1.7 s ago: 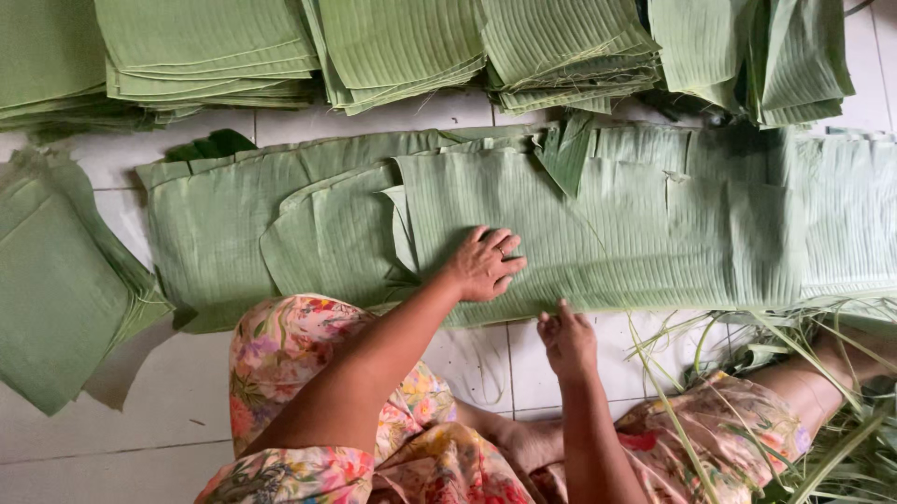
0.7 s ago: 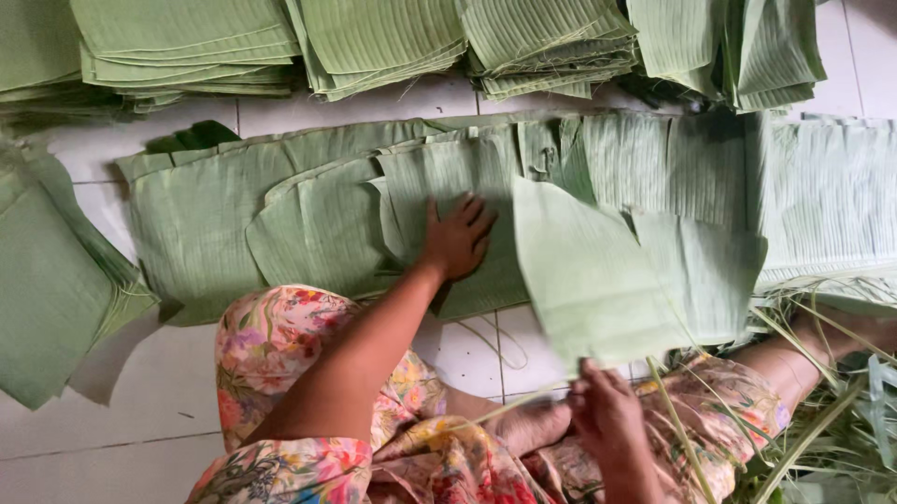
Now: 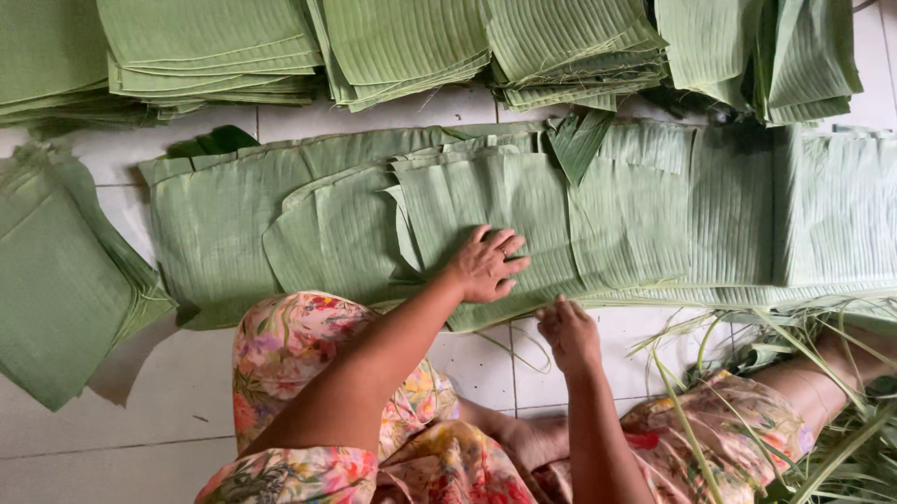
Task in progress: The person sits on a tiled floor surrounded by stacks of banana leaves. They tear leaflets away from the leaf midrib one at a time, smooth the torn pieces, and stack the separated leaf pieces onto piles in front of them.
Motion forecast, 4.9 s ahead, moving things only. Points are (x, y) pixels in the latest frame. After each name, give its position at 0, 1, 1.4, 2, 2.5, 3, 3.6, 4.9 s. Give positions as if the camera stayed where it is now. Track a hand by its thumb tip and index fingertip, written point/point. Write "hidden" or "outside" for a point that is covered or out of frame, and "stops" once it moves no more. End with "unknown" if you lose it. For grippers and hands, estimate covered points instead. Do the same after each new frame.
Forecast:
torn banana leaf section: (624, 227) (690, 330) (567, 275) (568, 278) (520, 290) (506, 281) (444, 205) (503, 260)
thin leaf midrib strip: (512, 333) (611, 423) (451, 351) (325, 336) (277, 336) (282, 326) (532, 292) (372, 324)
left hand: (511, 283)/(524, 260) (516, 286)/(526, 247) (522, 277)/(523, 284) (424, 236)/(427, 236) (493, 277)/(504, 275) (494, 277)/(506, 277) (449, 229)/(460, 228) (484, 248)/(490, 262)
right hand: (557, 297)/(547, 304) (689, 380)/(678, 381) (526, 338)/(519, 344) (557, 337)/(553, 344) (498, 348)/(489, 360) (559, 335)/(554, 341) (602, 346)/(588, 345) (519, 347)/(514, 340)

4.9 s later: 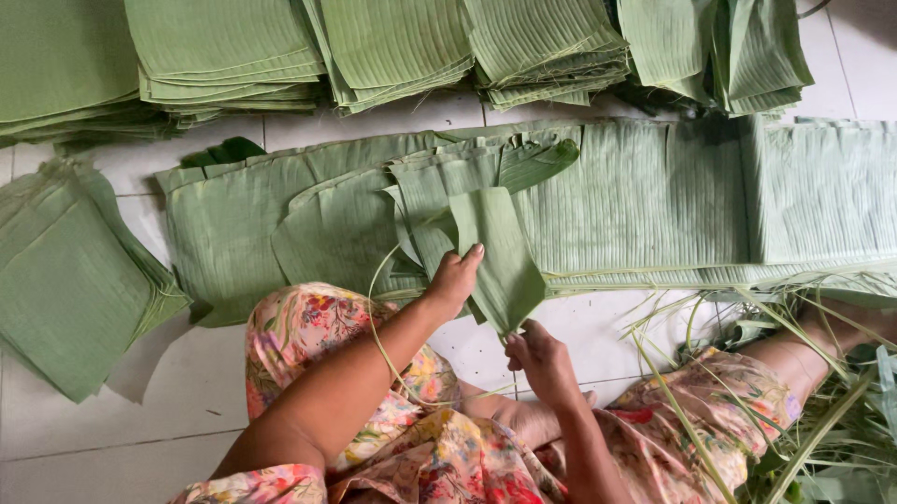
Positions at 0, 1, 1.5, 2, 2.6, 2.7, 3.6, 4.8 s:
torn banana leaf section: (498, 256) (409, 189) (454, 219) (478, 235) (467, 223) (468, 229) (485, 239) outside
thin leaf midrib strip: (376, 322) (430, 282) (460, 295) (548, 313) hidden hidden hidden hidden
left hand: (479, 246)/(486, 260) (397, 192)/(404, 195) (432, 210)/(435, 210) (467, 227)/(466, 230) (463, 216)/(460, 215) (457, 214)/(455, 211) (474, 236)/(478, 232) (461, 240)/(463, 227)
right hand: (517, 337)/(512, 332) (835, 297)/(846, 291) (467, 327)/(470, 306) (627, 358)/(620, 355) (879, 349)/(877, 342) (766, 315)/(764, 307) (752, 366)/(743, 356) (860, 78)/(880, 66)

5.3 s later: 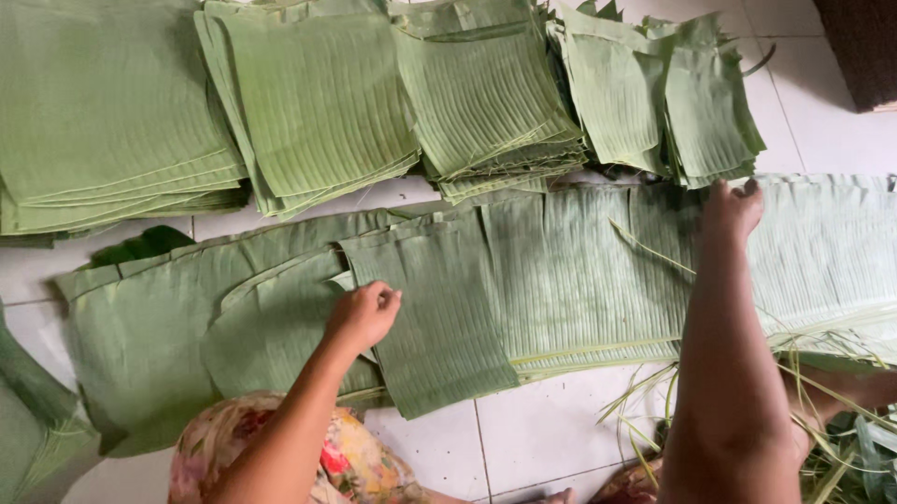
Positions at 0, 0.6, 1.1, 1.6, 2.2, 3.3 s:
stack of square banana leaf pieces: (430, 315) (441, 317) (469, 320) (153, 301) outside outside
small rounded banana leaf piece: hidden hidden (353, 372) (353, 372) (368, 373) (662, 100)
left hand: (400, 298)/(390, 301) (395, 313)/(383, 328) (424, 310)/(423, 302) (79, 350)/(68, 328) outside (457, 354)/(453, 345)
right hand: (714, 175)/(732, 173) (485, 336)/(489, 339) (492, 347)/(479, 346) (470, 345)/(488, 326) (473, 336)/(486, 330) (691, 155)/(699, 142)

